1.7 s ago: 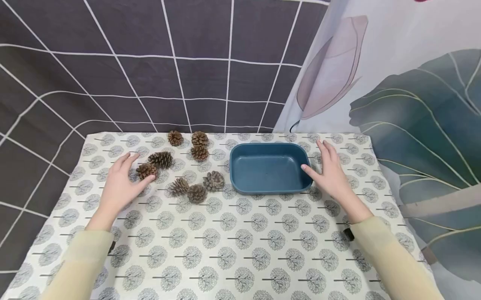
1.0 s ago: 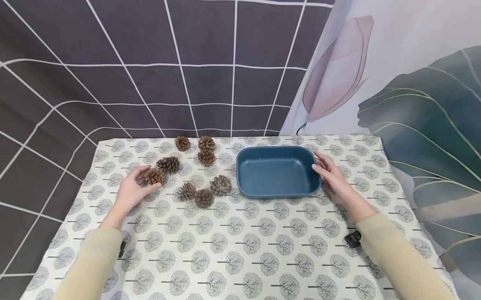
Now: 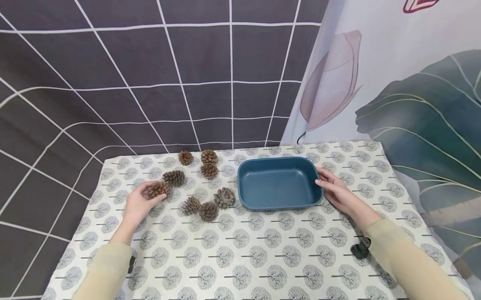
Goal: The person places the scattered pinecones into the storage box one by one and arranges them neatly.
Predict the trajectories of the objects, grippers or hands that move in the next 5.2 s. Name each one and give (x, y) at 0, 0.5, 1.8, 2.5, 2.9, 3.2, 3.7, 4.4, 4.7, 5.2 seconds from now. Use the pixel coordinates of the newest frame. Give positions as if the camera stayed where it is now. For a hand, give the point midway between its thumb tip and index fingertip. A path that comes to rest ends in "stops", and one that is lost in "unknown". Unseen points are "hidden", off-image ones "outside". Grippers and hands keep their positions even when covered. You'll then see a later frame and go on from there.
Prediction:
reddish-brown pinecone: (158, 190) (162, 181) (242, 181) (254, 191) (255, 194) stops
left hand: (160, 189) (166, 180) (248, 180) (261, 191) (262, 195) (261, 197) (261, 199) (259, 187) (248, 183) (231, 184)

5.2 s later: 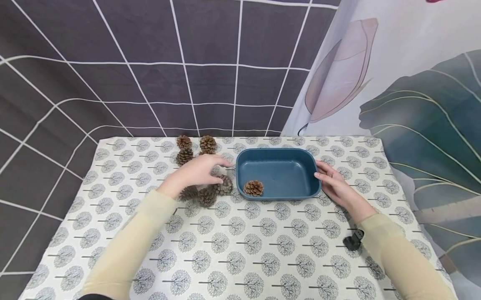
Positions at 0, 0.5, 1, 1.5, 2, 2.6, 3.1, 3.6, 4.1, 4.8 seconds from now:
gray-brown open pinecone: (223, 185) (223, 185) (223, 185) (224, 184) (225, 183) (223, 177) (221, 169) (225, 160) (243, 160) (264, 169)
left hand: (230, 174) (219, 178) (219, 181) (222, 181) (223, 180) (221, 175) (219, 165) (224, 158) (241, 158) (265, 167)

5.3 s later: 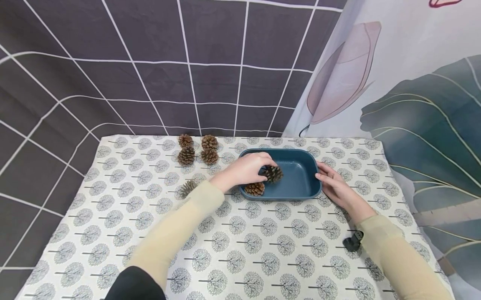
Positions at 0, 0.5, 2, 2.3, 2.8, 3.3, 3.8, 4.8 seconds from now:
gray-brown open pinecone: (272, 173) (272, 178) (276, 187) stops
left hand: (276, 173) (277, 179) (281, 185) (280, 185) (278, 184) (277, 180) (256, 167) (218, 186)

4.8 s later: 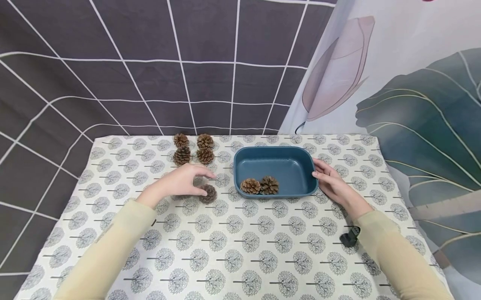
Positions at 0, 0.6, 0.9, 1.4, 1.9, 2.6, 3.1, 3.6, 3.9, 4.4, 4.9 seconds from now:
dark brown round pinecone: (207, 194) (207, 193) (207, 193) (210, 187) (217, 174) (238, 166) (259, 165) (279, 168) (285, 171) (289, 178) (286, 181)
left hand: (214, 186) (211, 194) (212, 193) (214, 187) (220, 173) (242, 164) (264, 163) (283, 166) (291, 169) (296, 175) (295, 180)

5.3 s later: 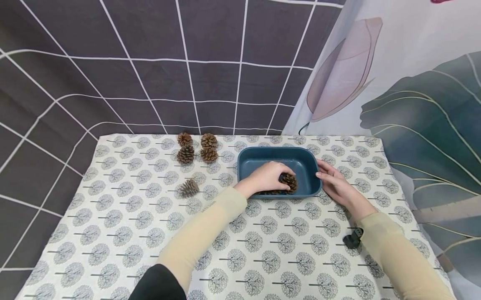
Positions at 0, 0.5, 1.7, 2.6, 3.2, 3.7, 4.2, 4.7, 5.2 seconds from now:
left hand: (297, 182) (296, 186) (285, 180) (242, 173) (207, 178) (190, 186) (184, 189) (189, 185) (193, 185)

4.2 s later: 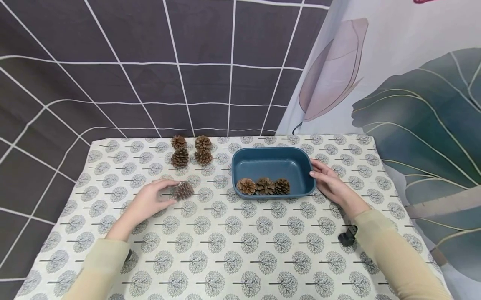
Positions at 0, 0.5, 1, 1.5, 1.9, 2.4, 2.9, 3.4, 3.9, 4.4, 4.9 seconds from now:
brown tapered pinecone: (183, 191) (184, 188) (186, 188) (193, 185) (204, 179) (228, 168) (254, 163) (283, 166) (298, 172) (300, 181) (299, 184)
left hand: (178, 192) (183, 188) (187, 188) (193, 185) (206, 178) (230, 167) (259, 163) (287, 165) (303, 172) (307, 180) (306, 185)

